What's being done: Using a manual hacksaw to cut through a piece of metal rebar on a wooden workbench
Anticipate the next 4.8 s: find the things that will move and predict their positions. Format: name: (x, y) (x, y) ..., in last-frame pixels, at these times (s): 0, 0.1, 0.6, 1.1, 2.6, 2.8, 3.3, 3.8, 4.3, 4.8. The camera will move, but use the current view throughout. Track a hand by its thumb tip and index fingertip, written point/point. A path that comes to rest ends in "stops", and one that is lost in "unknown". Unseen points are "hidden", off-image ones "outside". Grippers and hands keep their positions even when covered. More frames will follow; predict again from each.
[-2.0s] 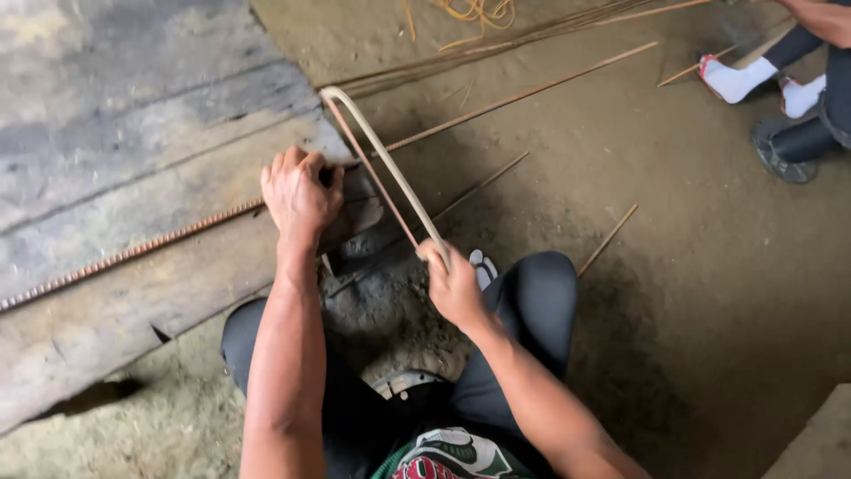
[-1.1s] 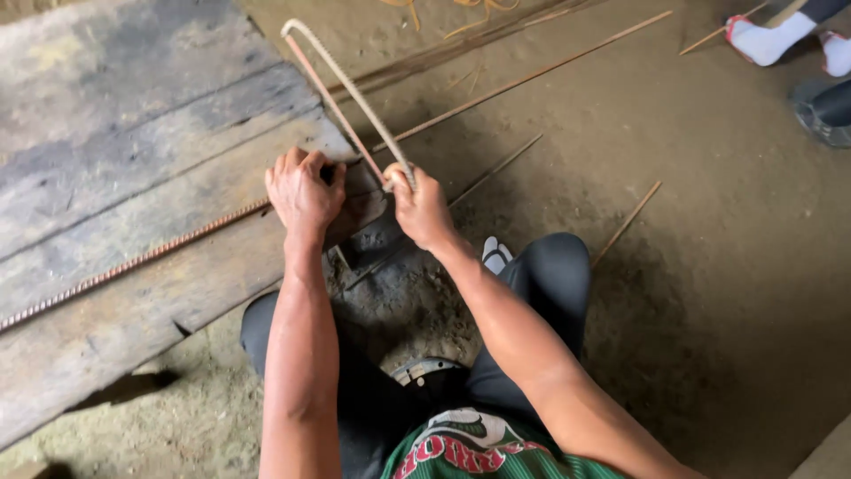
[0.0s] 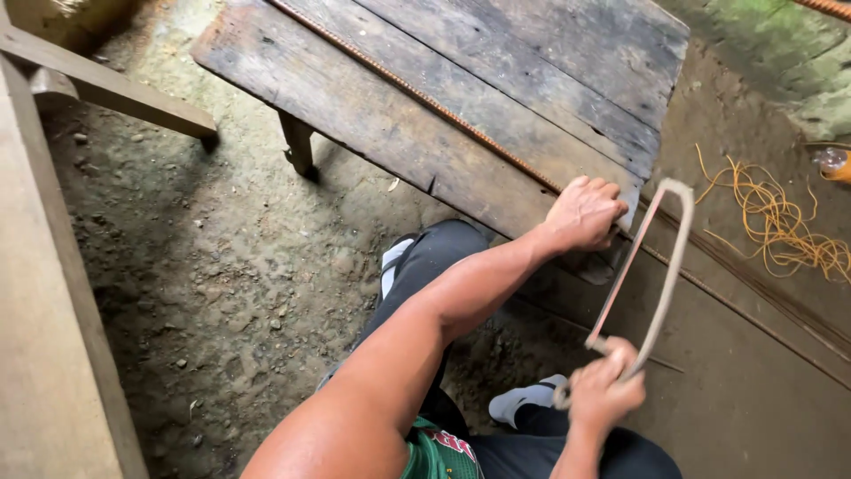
hacksaw with bent rebar frame: (645, 282) (672, 231) (629, 312) (649, 263) (696, 265) (700, 275) (663, 266) (659, 269) (648, 283) (628, 295)
long rusty rebar rod: (558, 192) (553, 185) (555, 187) (619, 233) (613, 225) (613, 226) (607, 224) (604, 222) (593, 219) (589, 214)
left hand: (607, 238)/(613, 218) (610, 234)/(613, 217) (614, 223)/(616, 219) (612, 230)/(608, 219) (602, 234)/(600, 218) (599, 238)/(612, 212) (592, 220)/(599, 210) (593, 220)/(592, 210) (588, 219)/(589, 210) (587, 214)/(590, 208)
right hand: (625, 349)/(602, 342) (650, 299)/(632, 291) (606, 385)/(590, 374) (622, 343)/(605, 334) (672, 321)/(657, 308) (672, 327)/(660, 313) (640, 318)/(637, 305) (624, 328)/(617, 344) (614, 367)/(579, 367) (581, 376)/(552, 385)

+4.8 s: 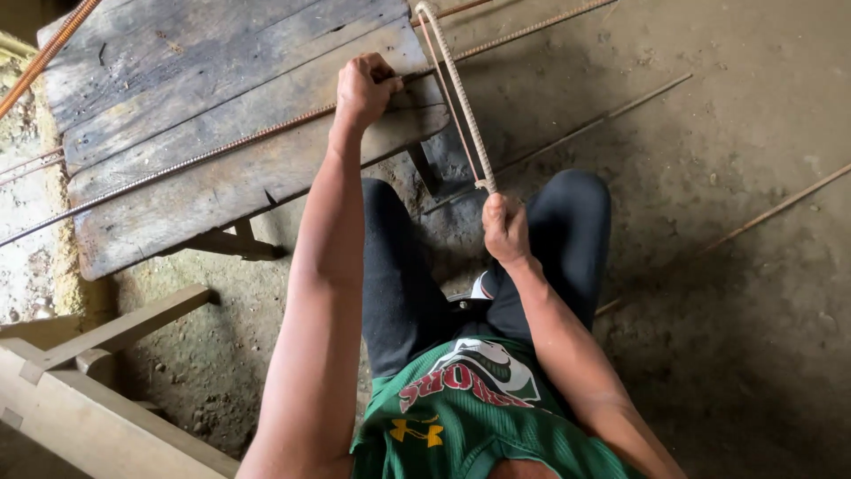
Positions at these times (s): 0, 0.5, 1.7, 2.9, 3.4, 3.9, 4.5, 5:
hacksaw with bent rebar frame: (459, 106) (458, 102) (471, 128) (484, 121) (461, 42) (459, 26) (467, 36) (486, 99)
left hand: (399, 83)/(393, 77) (376, 48)/(369, 50) (377, 52)/(352, 44) (375, 41)/(349, 25) (372, 39)/(346, 23) (370, 38)/(345, 23) (371, 41)/(345, 24) (375, 43)/(350, 25)
right hand: (493, 197)/(492, 222) (497, 197)/(492, 221) (501, 221)/(502, 238) (516, 225)/(519, 224) (510, 156)/(503, 143) (516, 123)/(502, 110) (528, 140)/(506, 127) (517, 199)/(515, 192)

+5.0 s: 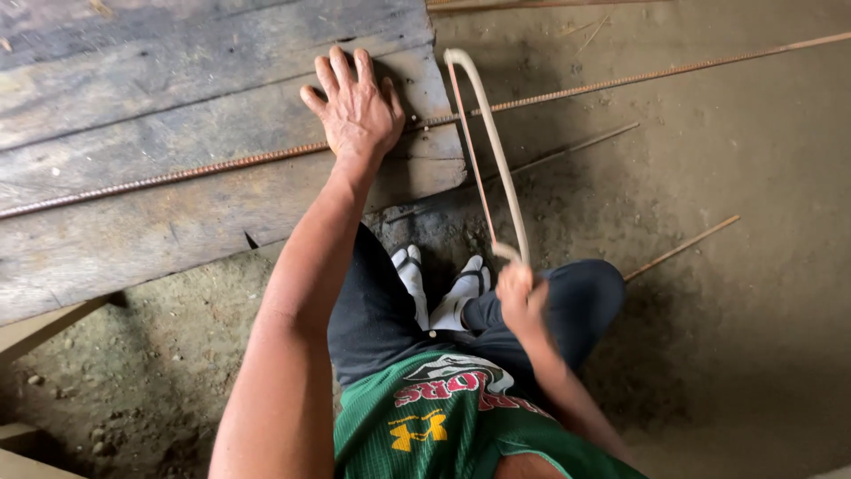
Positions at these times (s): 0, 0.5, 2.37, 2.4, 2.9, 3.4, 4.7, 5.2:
hacksaw with bent rebar frame: (488, 160) (487, 185) (487, 171) (488, 181) (479, 139) (475, 97) (467, 93) (464, 91)
long rusty rebar rod: (419, 125) (421, 127) (418, 124) (416, 125) (412, 123) (412, 119) (405, 122) (400, 121)
left hand: (386, 85)/(357, 55) (388, 86)/(362, 60) (383, 85)/(357, 61) (382, 85)/(356, 60) (376, 85)/(349, 55) (379, 80)/(351, 52) (391, 124)/(380, 118) (393, 130)/(381, 130)
right hand: (508, 268)/(504, 257) (512, 289)/(504, 304) (506, 287)/(511, 285) (505, 288)/(511, 284) (510, 257)/(505, 263) (487, 214)/(494, 208) (489, 203)/(479, 232) (494, 205)/(485, 236)

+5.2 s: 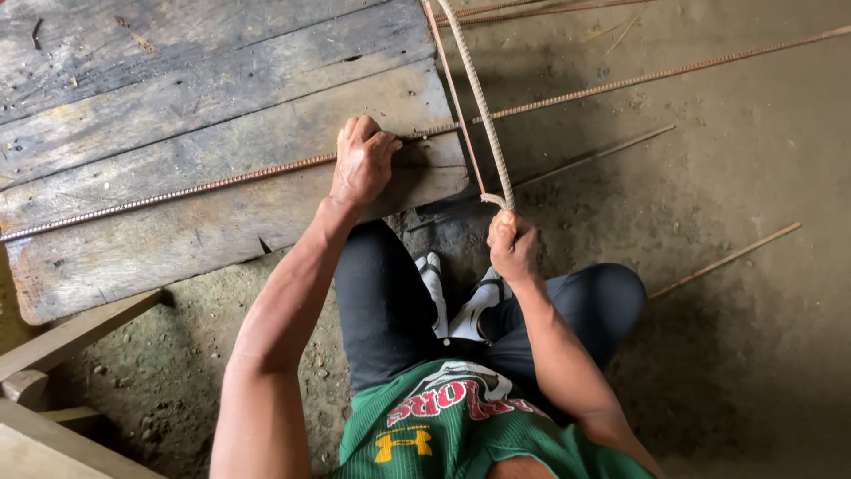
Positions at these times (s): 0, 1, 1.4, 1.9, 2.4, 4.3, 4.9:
hacksaw with bent rebar frame: (472, 106) (484, 107) (471, 115) (475, 122) (471, 126) (488, 129) (486, 129)
long rusty rebar rod: (410, 137) (421, 139) (426, 140) (424, 145) (423, 144) (434, 142) (430, 140)
left hand: (402, 146)/(391, 146) (414, 150)/(401, 125) (438, 166)/(420, 97) (443, 156)/(417, 95) (441, 156)/(417, 95) (442, 151)/(414, 95) (443, 149)/(414, 95)
right hand: (504, 217)/(496, 248) (510, 216)/(503, 241) (487, 218)/(488, 228) (497, 210)/(486, 233) (482, 224)/(477, 252) (514, 237)/(507, 265) (511, 238)/(510, 251)

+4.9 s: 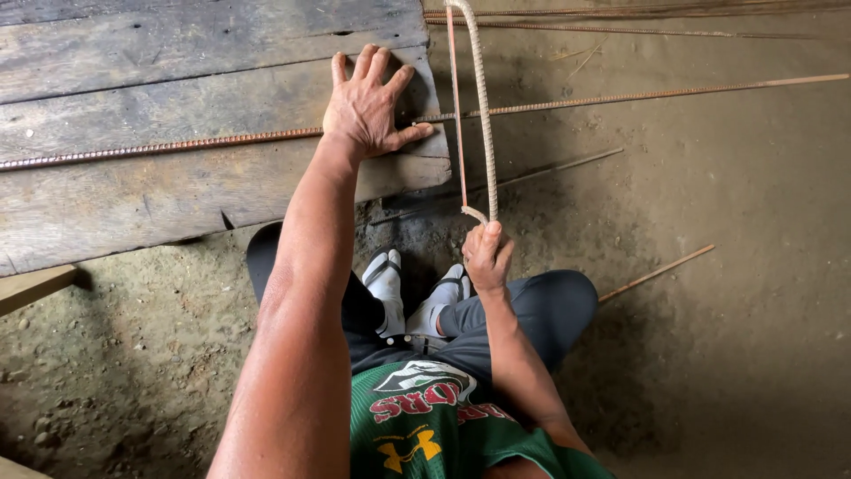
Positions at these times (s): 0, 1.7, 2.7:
hacksaw with bent rebar frame: (473, 117) (468, 35) (469, 153)
long rusty rebar rod: (419, 120) (434, 108) (431, 120)
right hand: (488, 228)/(485, 243) (491, 150)/(468, 178) (472, 250)/(476, 258)

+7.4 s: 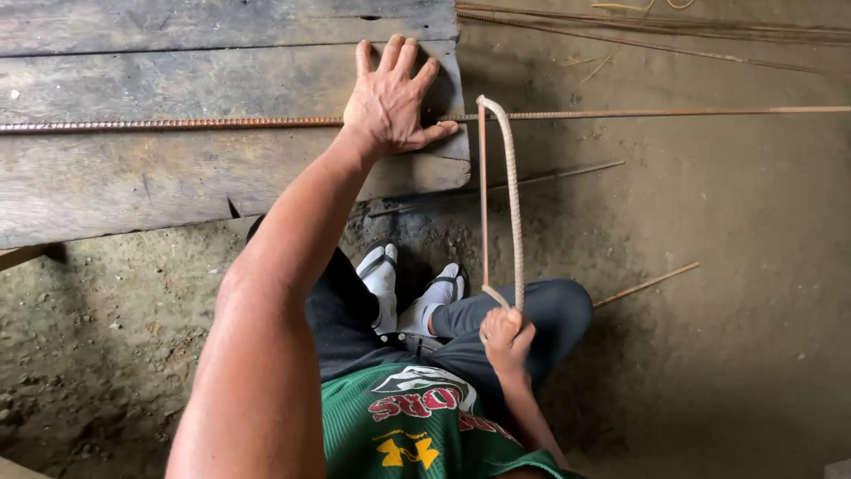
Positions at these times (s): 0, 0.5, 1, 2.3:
hacksaw with bent rebar frame: (500, 206) (497, 146) (493, 47) (494, 111)
right hand: (513, 308)/(508, 321) (520, 266)/(511, 255) (504, 156)/(498, 178) (511, 237)/(498, 219)

